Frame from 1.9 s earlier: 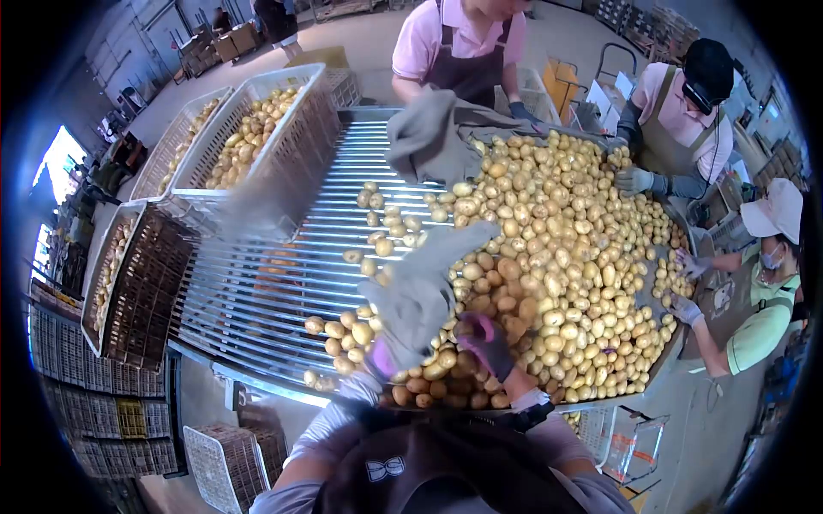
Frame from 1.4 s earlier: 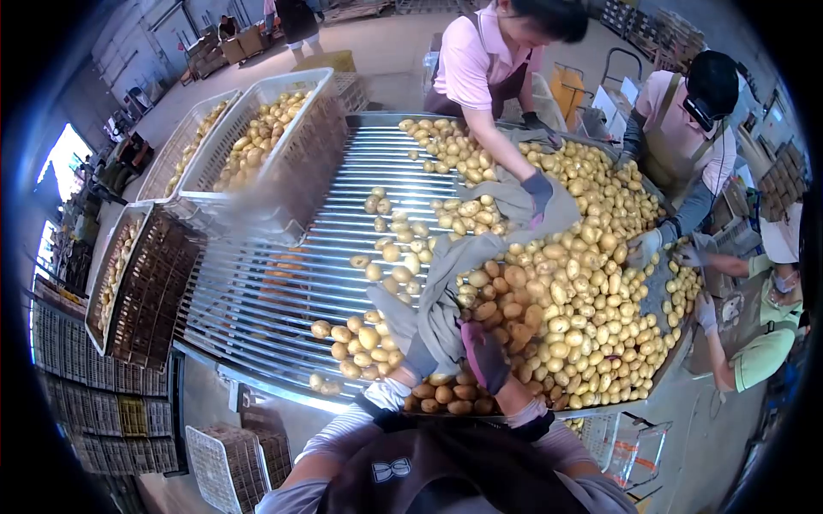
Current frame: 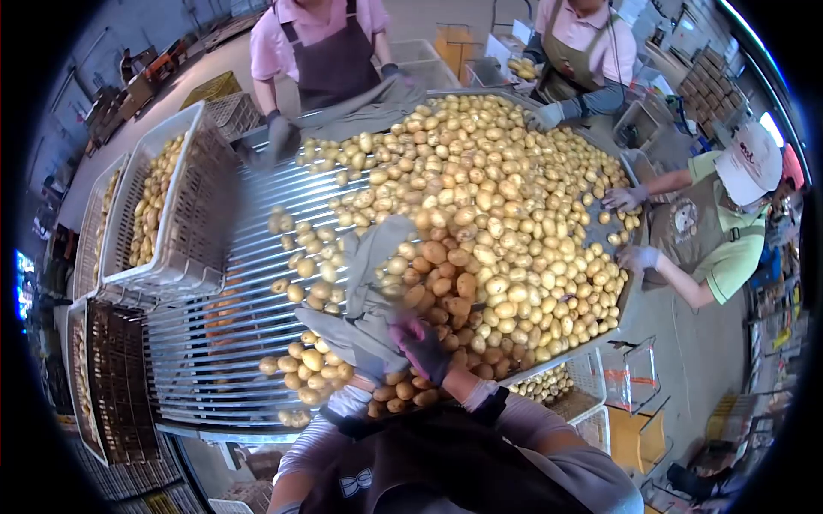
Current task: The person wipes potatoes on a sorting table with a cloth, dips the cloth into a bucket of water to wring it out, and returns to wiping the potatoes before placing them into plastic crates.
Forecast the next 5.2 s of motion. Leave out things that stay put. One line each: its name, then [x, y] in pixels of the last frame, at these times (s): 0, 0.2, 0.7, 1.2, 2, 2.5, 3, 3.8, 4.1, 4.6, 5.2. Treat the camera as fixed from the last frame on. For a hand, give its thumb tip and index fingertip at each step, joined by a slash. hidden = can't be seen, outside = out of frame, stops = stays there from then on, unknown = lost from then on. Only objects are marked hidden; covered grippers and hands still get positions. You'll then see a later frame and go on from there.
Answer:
grey wiping cloth: [364, 298] [362, 304] [342, 320] [215, 336] [286, 348] [320, 343] [337, 330] [383, 314] [379, 271] [380, 271] [374, 261]
left hand: [394, 320]/[407, 325] [397, 327]/[410, 326] [357, 330]/[351, 305] [221, 322]/[208, 281] [259, 353]/[259, 340] [329, 321]/[321, 301] [275, 364]/[261, 347] [385, 338]/[363, 306] [378, 256]/[350, 225] [388, 309]/[381, 277] [378, 335]/[374, 302]
right hand: [393, 326]/[390, 318] [389, 342]/[382, 333] [492, 309]/[487, 307] [523, 321]/[525, 318] [514, 334]/[524, 318] [378, 384]/[376, 337] [467, 285]/[466, 245] [432, 313]/[435, 285] [410, 237]/[417, 211] [391, 285]/[390, 260] [397, 316]/[391, 290]

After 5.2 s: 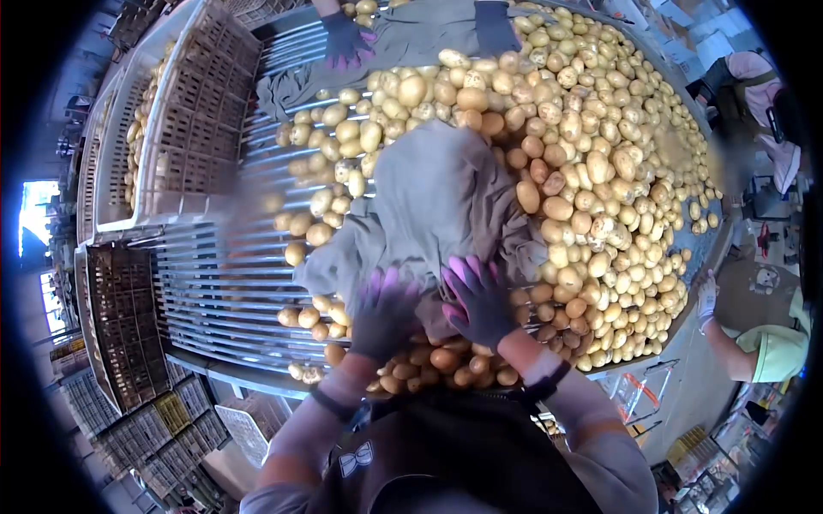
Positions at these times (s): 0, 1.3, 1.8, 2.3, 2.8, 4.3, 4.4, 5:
grey wiping cloth: [431, 218] [495, 322] [545, 280] [444, 282] [455, 292] [455, 369] [459, 369] [454, 355]
left hand: [417, 316]/[421, 276] [508, 385]/[519, 336] [576, 320]/[597, 283] [473, 325]/[474, 301] [479, 328]/[481, 305] [512, 374]/[514, 348] [516, 373]/[519, 347] [508, 360]/[493, 321]
right hand: [447, 305]/[447, 267] [561, 340]/[600, 317] [627, 259]/[662, 252] [512, 335]/[518, 299] [595, 257]/[604, 228] [526, 392]/[521, 372] [530, 396]/[524, 374] [533, 402]/[514, 348]

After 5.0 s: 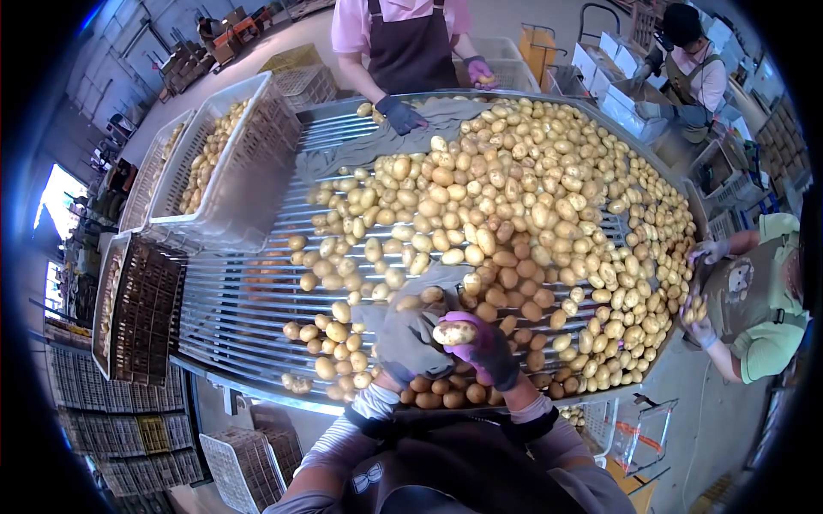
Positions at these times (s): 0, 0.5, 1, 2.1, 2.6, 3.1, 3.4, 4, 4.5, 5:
grey wiping cloth: [409, 332] [432, 335] [440, 352] [390, 345] [455, 344] [527, 345] [548, 342] [548, 379] [517, 290] [518, 199]
oblong blemished potato: [454, 333] [516, 362] [571, 455] hidden hidden hidden hidden hidden hidden hidden
left hand: [453, 340]/[440, 308] [446, 322]/[440, 287] [495, 377]/[499, 346] [437, 355]/[444, 325] [390, 362]/[387, 332] [433, 343]/[439, 328] [482, 347]/[495, 320] [410, 343]/[406, 305] [367, 275]/[364, 245] [450, 239]/[441, 213]
right hand: [461, 350]/[448, 315] [531, 344]/[515, 352] [615, 453]/[573, 443] [459, 384]/[477, 361] [552, 360]/[563, 343] [645, 350]/[653, 335] [614, 348]/[628, 325] [672, 385]/[720, 391] [646, 208]/[684, 190] [556, 169]/[568, 153]

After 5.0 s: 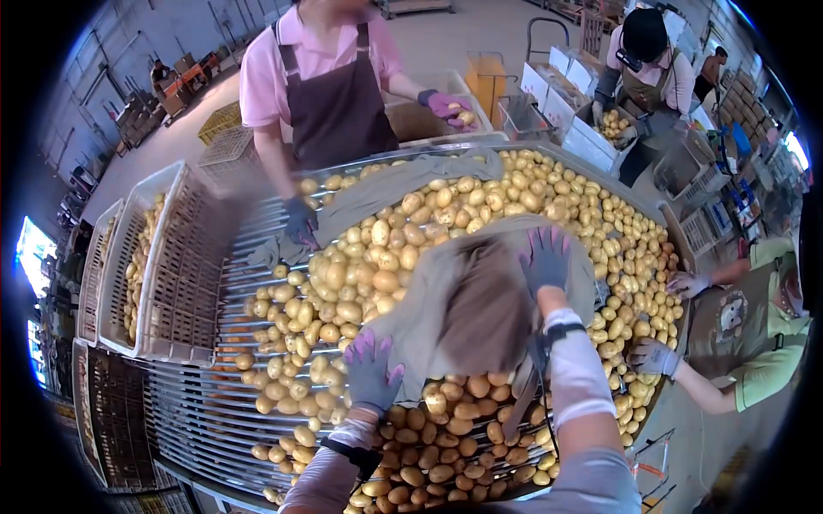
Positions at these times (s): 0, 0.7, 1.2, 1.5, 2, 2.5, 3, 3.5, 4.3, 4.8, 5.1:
grey wiping cloth: [478, 302] [449, 326] [462, 326] [477, 338] [474, 333] [439, 301] [444, 376] [373, 473] [392, 404] [396, 371] [408, 411]
left hand: [403, 364]/[388, 334] [398, 367]/[385, 333] [400, 358]/[388, 331] [398, 371]/[390, 342] [408, 363]/[395, 333] [404, 358]/[395, 331] [344, 401]/[346, 381] [252, 470]/[242, 453] [386, 438]/[367, 406] [403, 376]/[386, 351] [397, 472]/[392, 451]
right hand: [522, 249]/[534, 226] [445, 300]/[444, 277] [479, 342]/[487, 316] [542, 337]/[567, 315] [479, 346]/[478, 321] [446, 267]/[449, 255] [505, 386]/[506, 369] [502, 478]/[505, 457] [423, 415]/[442, 375] [414, 363]/[417, 334] [442, 453]/[432, 431]

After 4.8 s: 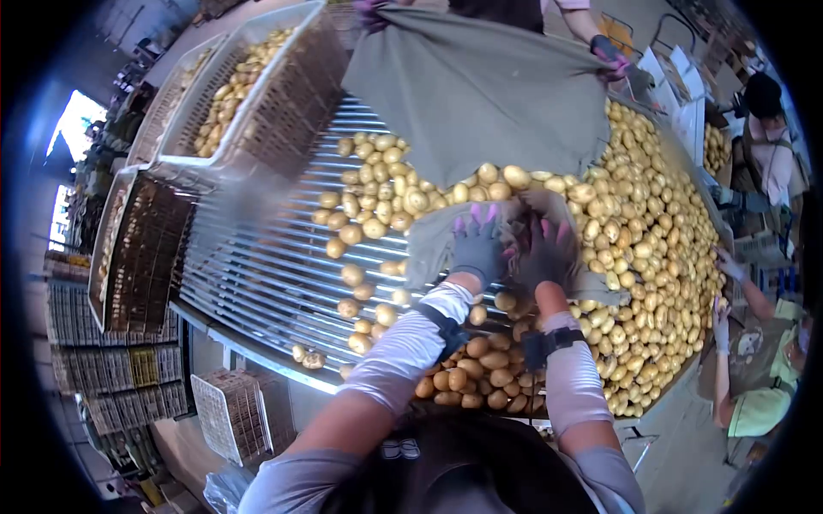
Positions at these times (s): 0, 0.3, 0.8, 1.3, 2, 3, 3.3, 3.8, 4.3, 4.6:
grey wiping cloth: [502, 244] [498, 290] [459, 279] [340, 317] [472, 332] [413, 322] [413, 329] [394, 328] [383, 311] [397, 324]
round yellow potato: hidden hidden hidden hidden hidden [491, 338] [509, 342] [539, 349] hidden hidden
yellow potato: hidden hidden hidden hidden hidden hidden hidden hidden [518, 319] [488, 334]
left hand: [508, 251]/[498, 223] [460, 352]/[464, 327] [386, 288]/[384, 261] [322, 367]/[310, 352] [434, 345]/[444, 332] [451, 356]/[444, 320] [461, 362]/[457, 326] [408, 330]/[395, 289] [387, 323]/[378, 292] [425, 332]/[415, 298]
right hand: [522, 243]/[534, 215] [512, 343]/[513, 316] [512, 292]/[519, 280] [353, 378]/[352, 369] [528, 351]/[533, 331] [483, 346]/[503, 321] [456, 368]/[464, 340] [530, 360]/[547, 335] [516, 319]/[533, 309] [487, 335]/[497, 324]

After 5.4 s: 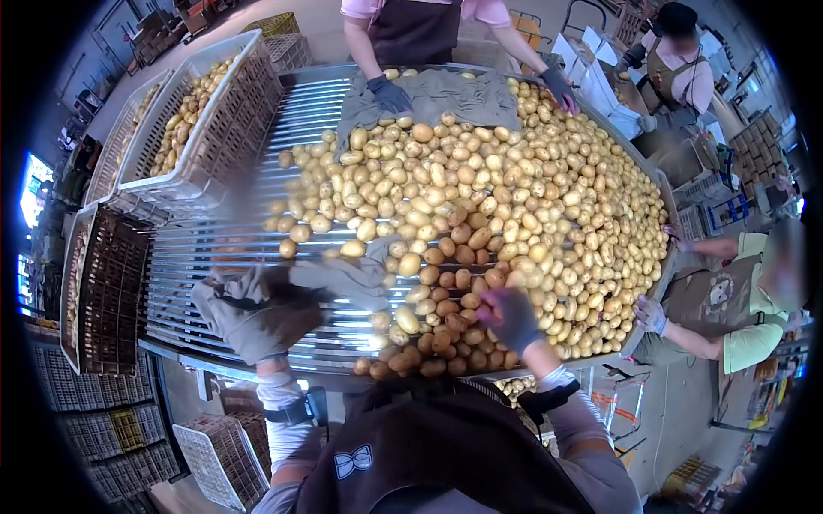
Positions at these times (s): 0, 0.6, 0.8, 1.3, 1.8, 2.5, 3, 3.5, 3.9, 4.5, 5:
grey wiping cloth: [276, 306] [368, 304] [360, 305] [295, 301] [285, 313] [285, 313] [285, 313] [285, 313] [285, 313] [285, 313] hidden
yellow potato: hidden hidden [418, 327] [510, 282] hidden hidden hidden hidden hidden hidden hidden
handful of potatoes: hidden hidden hidden hidden hidden hidden [476, 267] [471, 333] [511, 301] [542, 420] outside
left hand: [266, 278]/[236, 269] [419, 330]/[418, 300] [375, 316]/[365, 297] [285, 315]/[279, 301] [350, 266]/[343, 233] [333, 329]/[312, 299] [400, 337]/[399, 298] [417, 326]/[426, 305] [431, 317]/[432, 305] [512, 360]/[520, 349] [489, 384]/[512, 367]
right hand: [483, 303]/[490, 285] [411, 321]/[407, 298] [413, 334]/[414, 311] [501, 291]/[520, 263] [432, 306]/[427, 290] [478, 240]/[475, 225] [476, 269]/[482, 248] [469, 338]/[474, 313] [536, 271]/[511, 266] [575, 419]/[563, 398] outside

